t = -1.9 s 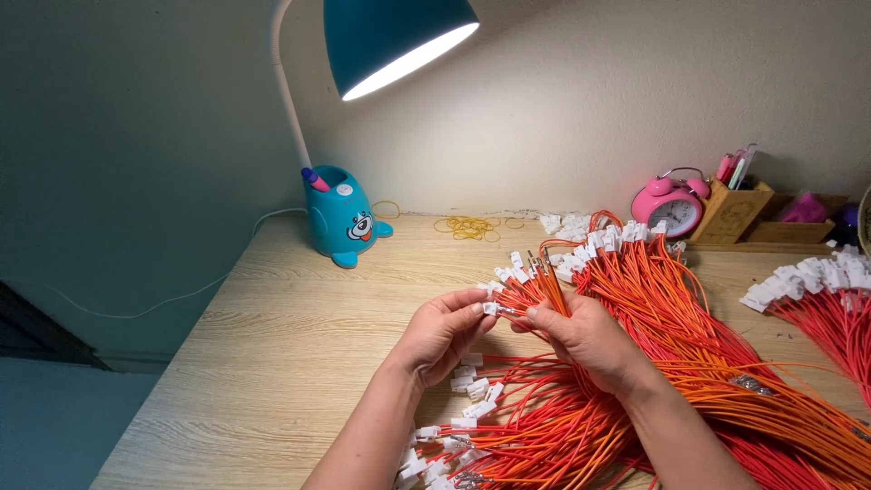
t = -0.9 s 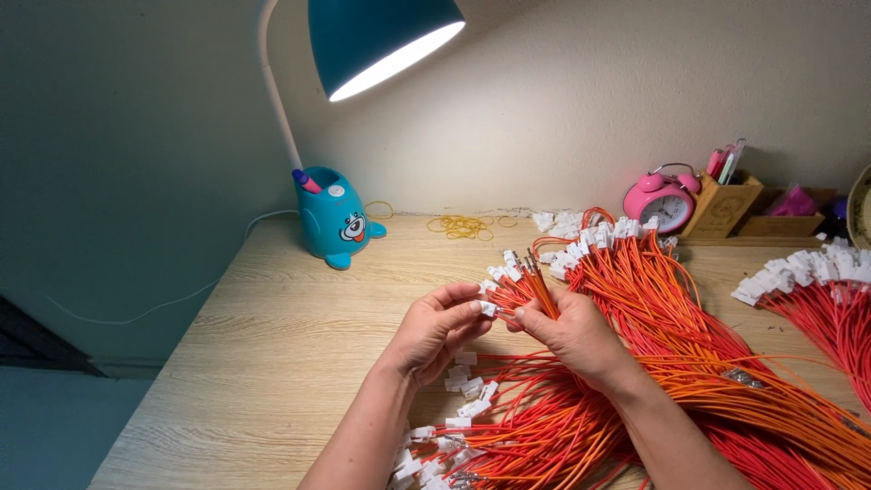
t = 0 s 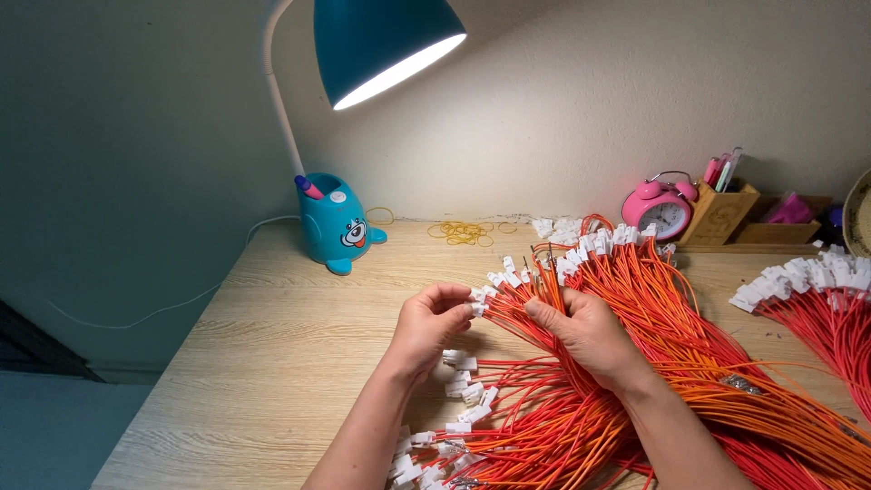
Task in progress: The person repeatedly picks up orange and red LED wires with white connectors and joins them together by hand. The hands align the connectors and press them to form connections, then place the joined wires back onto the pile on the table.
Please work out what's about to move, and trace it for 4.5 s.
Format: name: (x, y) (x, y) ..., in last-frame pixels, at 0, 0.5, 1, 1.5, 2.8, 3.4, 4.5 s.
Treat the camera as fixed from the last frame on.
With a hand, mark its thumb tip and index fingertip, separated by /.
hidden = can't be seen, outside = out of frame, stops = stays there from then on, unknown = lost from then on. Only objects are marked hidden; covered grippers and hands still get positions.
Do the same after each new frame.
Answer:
small bunch of orange and red wires with white connectors: (533, 298) (521, 299) stops
left hand: (472, 310)/(469, 292) (486, 294)/(492, 278) (493, 296)/(491, 294) (462, 375)/(468, 354) (456, 348)/(467, 335) (466, 326)/(476, 315) (473, 324)/(482, 311)
right hand: (518, 296)/(522, 311) (507, 317)/(510, 320) (505, 318)/(507, 311) (507, 315)/(505, 319) (505, 327)/(502, 332) (507, 330)/(507, 337) (510, 327)/(513, 333)

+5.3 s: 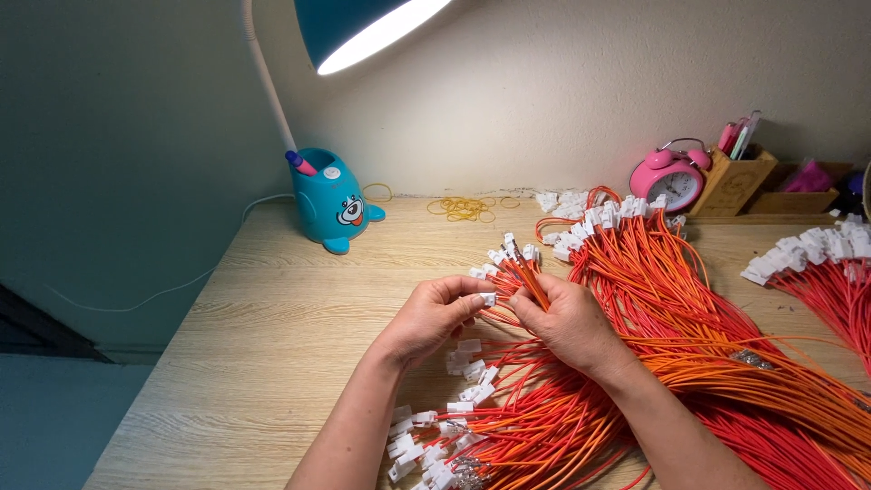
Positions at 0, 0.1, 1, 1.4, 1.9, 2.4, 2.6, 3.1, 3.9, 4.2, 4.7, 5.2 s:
wire with white connector: (487, 298) (488, 297) (497, 303) (482, 289) (471, 294) (492, 273) (488, 280) hidden hidden hidden hidden hidden
wire with white connector: hidden hidden hidden hidden hidden hidden hidden (472, 346) (472, 345) (475, 329) (481, 302) (484, 302)
left hand: (483, 302)/(491, 288) (482, 302)/(492, 288) (492, 305)/(500, 291) (474, 294)/(486, 282) (517, 287)/(512, 272) (498, 282)/(493, 267) (500, 286)/(495, 268) (486, 313)/(489, 298) (476, 364)/(475, 337) (480, 341)/(482, 326) (479, 292)/(488, 300) (480, 292)/(490, 298)
right hand: (515, 302)/(516, 308) (513, 302)/(513, 305) (507, 297)/(508, 302) (513, 283)/(512, 287) (501, 307)/(509, 318) (510, 305)/(511, 298) (511, 293)/(510, 295) (519, 283)/(517, 286) (510, 309)/(507, 319) (511, 304)/(506, 313) (508, 304)/(519, 317) (510, 299)/(531, 325)

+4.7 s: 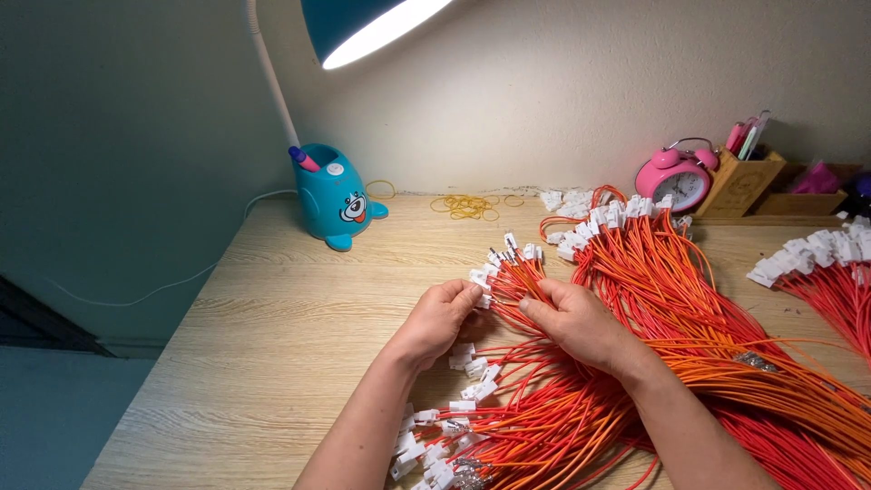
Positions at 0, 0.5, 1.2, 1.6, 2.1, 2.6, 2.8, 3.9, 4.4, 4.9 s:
wire with white connector: (483, 301) (487, 300) (495, 303) (495, 301) (495, 299) (496, 299) (496, 299) (501, 303) (469, 301) hidden
left hand: (481, 290)/(490, 298) (483, 290)/(492, 296) (491, 292)/(495, 295) (492, 290)/(496, 291) (490, 289)/(495, 292) (490, 289)/(498, 291) (489, 289)/(497, 291) (497, 292)/(500, 294) (486, 304)/(487, 296) (473, 350)/(468, 336)
right hand: (511, 302)/(522, 316) (513, 298)/(534, 324) (506, 297)/(525, 327) (510, 298)/(523, 321) (504, 298)/(507, 308) (519, 304)/(525, 314) (518, 300)/(529, 313) (508, 291)/(511, 309) (518, 285)/(519, 286) (501, 308)/(500, 297)

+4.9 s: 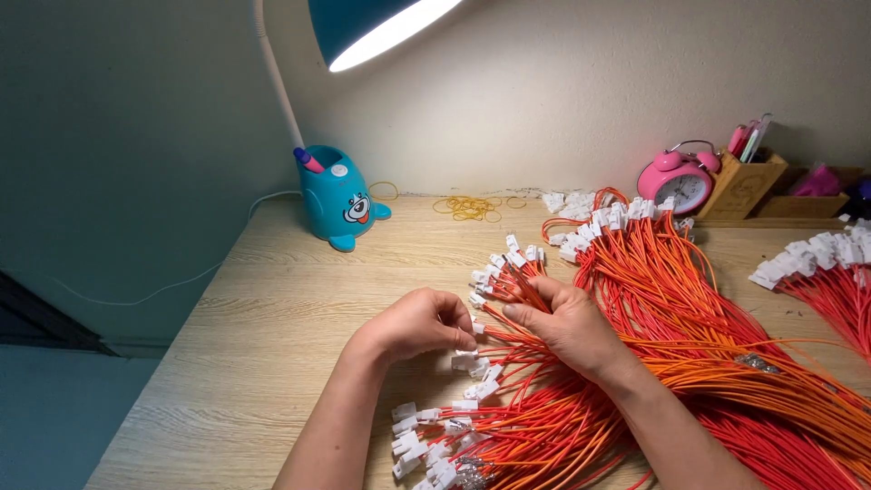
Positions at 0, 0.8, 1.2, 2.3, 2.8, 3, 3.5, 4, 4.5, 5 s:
wire with white connector: hidden (478, 331) (480, 331) (487, 304) (490, 305) (490, 305) (488, 300) (485, 293) (494, 274) hidden
left hand: (476, 350)/(470, 336) (482, 368)/(473, 358) (492, 340)/(485, 328) (483, 302)/(493, 289) (487, 300)/(494, 287) (487, 300)/(493, 287) (489, 300)/(496, 288) (487, 272)/(483, 250) (502, 282)/(496, 275) (476, 388)/(470, 354)
right hand: (504, 308)/(503, 297) (499, 294)/(512, 316) (501, 294)/(506, 308) (532, 305)/(536, 310) (524, 303)/(528, 309) (520, 307)/(522, 310) (520, 294)/(521, 301) (521, 292)/(522, 302) (522, 292)/(518, 288) (512, 307)/(504, 317)

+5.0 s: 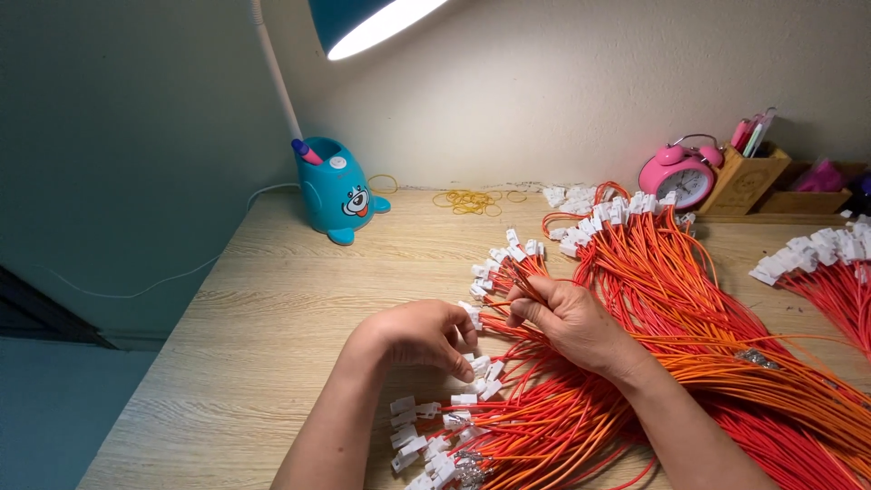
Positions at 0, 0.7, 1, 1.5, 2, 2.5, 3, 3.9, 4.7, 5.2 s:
small bunch of orange and red wires with white connectors: (521, 276) (522, 274) (521, 273) (523, 274) (529, 275) (529, 263) (538, 262) stops
wire with white connector: (478, 367) hidden hidden hidden (481, 321) (493, 284) (496, 279) (491, 285) (493, 280) (503, 273)
left hand: (475, 382)/(470, 348) (507, 374)/(490, 364) (508, 378)/(489, 364) (519, 341)/(503, 356) (498, 302)/(500, 305) (492, 284)/(499, 278) (489, 274)/(495, 271) (485, 286)/(488, 267) (490, 280)/(489, 258) (497, 271)/(495, 254)
right hand: (512, 301)/(505, 312) (516, 297)/(508, 304) (517, 295)/(507, 302) (518, 291)/(512, 303) (509, 319)/(508, 333) (520, 287)/(526, 302) (543, 282)/(537, 295) (526, 296)/(527, 310) (531, 294)/(531, 307) (532, 283)/(531, 295)

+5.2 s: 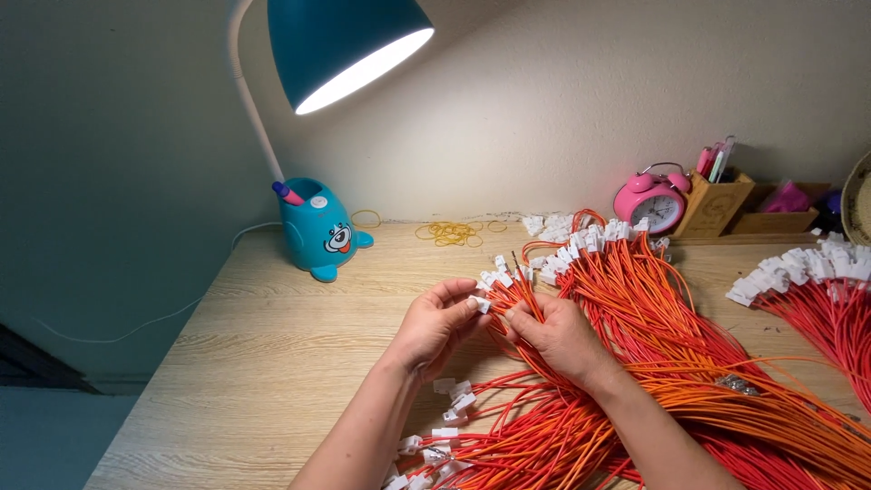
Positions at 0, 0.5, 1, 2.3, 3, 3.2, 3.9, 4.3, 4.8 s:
wire with white connector: (482, 305) (473, 311) (464, 318) hidden hidden hidden hidden hidden hidden
wire with white connector: hidden hidden hidden hidden (463, 329) (468, 324) (474, 315) (476, 312) (479, 307)
left hand: (477, 303)/(474, 285) (470, 310)/(470, 290) (473, 290)/(466, 274) (485, 393)/(471, 385) (466, 341)/(478, 325) (468, 326)/(478, 315) (470, 305)/(477, 306) (472, 301)/(480, 302) (473, 297)/(481, 299)
right hand: (509, 315)/(509, 326) (507, 298)/(504, 306) (506, 309)/(511, 310) (509, 310)/(515, 322) (508, 314)/(507, 322) (504, 316)/(504, 320) (514, 327)/(513, 328) stops

